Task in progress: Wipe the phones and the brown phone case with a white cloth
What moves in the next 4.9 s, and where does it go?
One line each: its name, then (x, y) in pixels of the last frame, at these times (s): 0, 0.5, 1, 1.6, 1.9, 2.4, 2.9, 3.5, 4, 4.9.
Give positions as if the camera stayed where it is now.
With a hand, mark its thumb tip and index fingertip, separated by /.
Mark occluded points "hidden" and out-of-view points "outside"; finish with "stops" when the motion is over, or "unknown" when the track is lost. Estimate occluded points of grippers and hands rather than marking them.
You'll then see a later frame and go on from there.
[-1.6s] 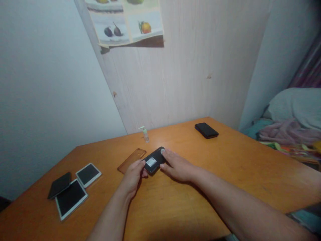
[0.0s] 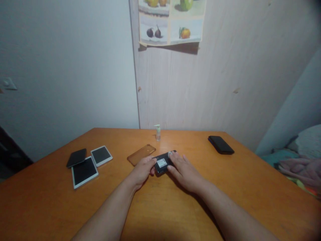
black phone with white sticker: (165, 162) (166, 162) (165, 162) (166, 166) (168, 167) (171, 169) stops
small white cloth: (170, 155) (174, 156) (171, 158) (171, 160) (176, 158) (177, 159) (166, 163) (165, 166) (174, 161) (179, 165)
left hand: (159, 159)/(158, 167) (160, 160)/(161, 166) (165, 175)/(160, 164) (165, 177)/(161, 166) (165, 178)/(160, 160) (169, 181)/(163, 158) (167, 178)/(161, 157) (168, 178)/(165, 168) stops
right hand: (168, 169)/(168, 156) (170, 169)/(172, 157) (168, 171)/(170, 159) (170, 172)/(170, 162) (175, 167)/(175, 160) (176, 165)/(175, 159) (166, 172)/(164, 165) (168, 175)/(165, 167) (174, 172)/(173, 163) (178, 176)/(177, 167)

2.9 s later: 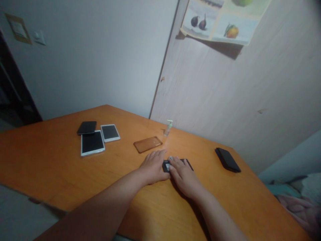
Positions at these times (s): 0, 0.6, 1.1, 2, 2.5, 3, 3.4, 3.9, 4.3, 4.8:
small white cloth: (171, 159) (169, 162) (178, 160) (184, 165) (186, 167) (182, 166) (179, 163) (171, 162) (178, 159) (179, 162)
left hand: (169, 174)/(167, 151) (170, 174)/(168, 163) (170, 176)/(168, 164) (169, 175)/(168, 164) (170, 176)/(169, 164) (165, 176)/(168, 164) (165, 176)/(167, 155) (166, 175)/(167, 153) (165, 176)/(167, 152) (166, 176)/(169, 166)
right hand: (170, 167)/(168, 160) (171, 171)/(168, 162) (177, 170)/(176, 161) (181, 176)/(180, 166) (184, 177)/(183, 169) (180, 174)/(179, 168) (177, 170)/(176, 165) (171, 169)/(169, 162) (177, 165)/(176, 158) (178, 171)/(177, 162)

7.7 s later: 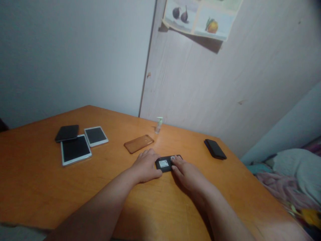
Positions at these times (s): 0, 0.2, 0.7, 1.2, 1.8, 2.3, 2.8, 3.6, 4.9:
small white cloth: (173, 159) (173, 157) (165, 154) (177, 154) (167, 160) (168, 165) (166, 170) (164, 167) (162, 160)
left hand: (160, 172)/(162, 162) (159, 172)/(161, 162) (160, 172)/(159, 148) (160, 172)/(160, 150) (160, 172)/(160, 154) (160, 172)/(161, 161) (160, 172)/(161, 161) (160, 172)/(160, 156) (160, 172)/(160, 151)
right hand: (173, 167)/(170, 159) (174, 162)/(171, 157) (165, 159)/(163, 155) (173, 160)/(173, 154) (167, 171)/(165, 161) (170, 179)/(167, 167) (170, 180)/(165, 172) (165, 174)/(162, 168) (164, 168)/(161, 159)

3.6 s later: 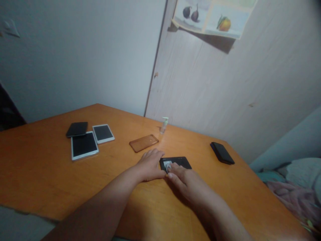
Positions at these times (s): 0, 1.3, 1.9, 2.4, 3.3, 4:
small white cloth: (169, 168) (166, 161) (178, 156) (182, 156) (178, 155) (163, 157)
left hand: (165, 173)/(165, 156) (165, 173)/(165, 151) stops
right hand: (170, 175)/(166, 168) (169, 168)/(166, 160) (177, 163)/(175, 156) (181, 163)/(179, 156) (176, 161)/(175, 155) (165, 166)/(162, 157)

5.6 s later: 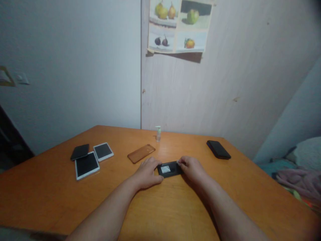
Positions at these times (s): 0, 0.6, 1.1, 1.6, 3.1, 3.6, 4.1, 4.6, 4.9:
black phone with white sticker: (171, 169) (169, 169) (171, 168) (173, 168) (175, 166) (176, 162) (184, 153) stops
small white cloth: (179, 163) (175, 167) (181, 164) (189, 163) (193, 164) (196, 156) (197, 151) (191, 152) (188, 153)
brown phone case: (141, 153) (141, 153) (141, 153) (141, 153) (141, 153) (141, 153) (141, 153) (141, 153) (155, 164)
left hand: (161, 179)/(163, 166) (164, 178)/(164, 167) (165, 178)/(164, 167) (164, 179)/(163, 169) (171, 180)/(168, 173) (171, 174)/(168, 159) (179, 155)/(173, 150) (140, 159)/(134, 151) (153, 171)/(144, 157)
right hand: (181, 165)/(177, 165) (177, 168)/(177, 168) (181, 166)/(180, 167) (190, 164)/(190, 165) (193, 153)/(192, 154) (198, 156)/(197, 157) (197, 152)/(196, 154) unknown

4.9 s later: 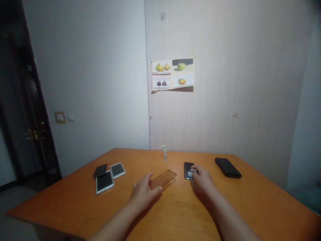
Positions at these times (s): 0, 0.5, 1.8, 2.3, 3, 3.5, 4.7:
small white cloth: (193, 170) (179, 185) (175, 191) (170, 198) (179, 196) (178, 191) (182, 195)
brown phone case: (161, 181) (167, 196) (167, 202) (165, 203) (168, 202) stops
left hand: (159, 187)/(151, 174) (165, 213)/(159, 190) (169, 217)/(160, 187) (169, 217)/(161, 189) stops
right hand: (195, 173)/(190, 170) (179, 177)/(177, 180) (175, 192)/(177, 194) (172, 198)/(174, 200) (182, 198)/(179, 198) (179, 193)/(178, 197) (185, 197)/(184, 196)

